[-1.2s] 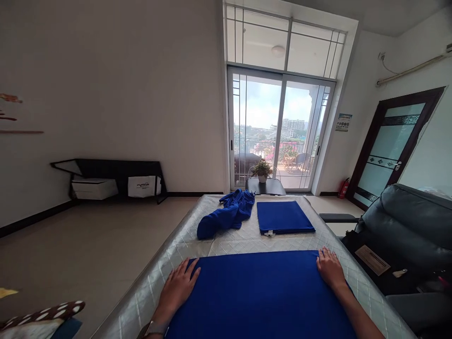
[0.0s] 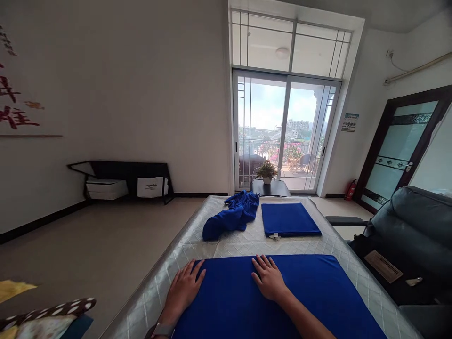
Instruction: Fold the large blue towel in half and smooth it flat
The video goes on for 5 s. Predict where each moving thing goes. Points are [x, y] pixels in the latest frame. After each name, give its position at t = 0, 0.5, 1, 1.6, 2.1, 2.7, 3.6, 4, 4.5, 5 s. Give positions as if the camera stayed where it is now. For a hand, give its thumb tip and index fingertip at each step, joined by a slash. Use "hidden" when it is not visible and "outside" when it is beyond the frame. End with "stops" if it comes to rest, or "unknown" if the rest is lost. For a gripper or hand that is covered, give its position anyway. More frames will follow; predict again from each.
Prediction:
right hand: [252, 274]/[252, 259] [323, 265]/[320, 256] [326, 267]/[325, 256] [254, 281]/[250, 269] [251, 275]/[251, 260] [323, 269]/[324, 263] [236, 284]/[237, 267] [244, 279]/[245, 263] [308, 267]/[305, 257] [311, 265]/[311, 257]

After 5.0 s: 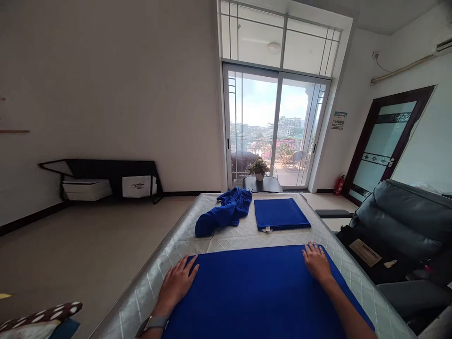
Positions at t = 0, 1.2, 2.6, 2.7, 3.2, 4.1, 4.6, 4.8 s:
right hand: [300, 253]/[300, 247] [269, 258]/[272, 247] [216, 262]/[216, 257] [212, 262]/[215, 252] [209, 263]/[212, 250] [204, 273]/[211, 255] [229, 267]/[235, 250] [251, 262]/[256, 247]

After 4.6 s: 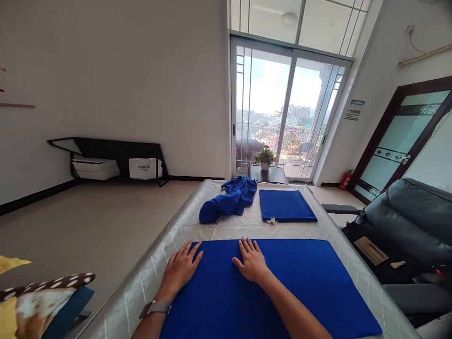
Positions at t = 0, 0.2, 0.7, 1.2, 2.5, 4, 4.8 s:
right hand: [233, 258]/[240, 240] [256, 254]/[261, 239] [312, 248]/[314, 238] [316, 248]/[319, 238] [255, 257]/[258, 243] [250, 266]/[248, 251] [295, 277]/[285, 279]

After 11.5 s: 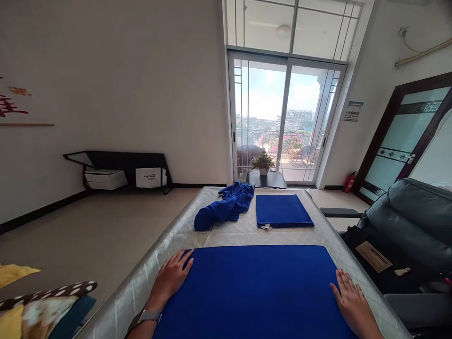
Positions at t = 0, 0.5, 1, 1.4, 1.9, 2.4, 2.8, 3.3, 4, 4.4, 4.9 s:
left hand: [192, 259]/[193, 250] [191, 260]/[193, 250] [191, 260]/[193, 250] [192, 260]/[193, 250] [192, 260]/[193, 250] [191, 260]/[193, 250] [191, 261]/[193, 250] [191, 259]/[193, 250] [192, 260]/[193, 250] [197, 260]/[196, 249] outside/[344, 329]
right hand: [330, 288]/[333, 273] outside/[189, 311] [185, 338]/[194, 297] [274, 305]/[277, 280] [343, 298]/[345, 284] [242, 280]/[242, 264] [190, 274]/[201, 254] [240, 262]/[244, 248] [320, 252]/[317, 245] [326, 247]/[320, 244] [326, 246]/[322, 245]

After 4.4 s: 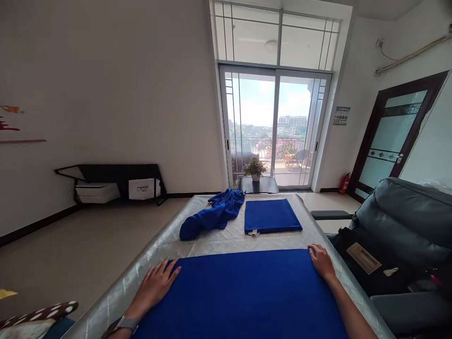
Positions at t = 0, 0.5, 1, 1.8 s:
large blue towel: [244, 293] [244, 293] [239, 291] [230, 295]
left hand: [178, 271]/[179, 260] outside/[324, 334] outside/[345, 335] [293, 318]/[301, 315]

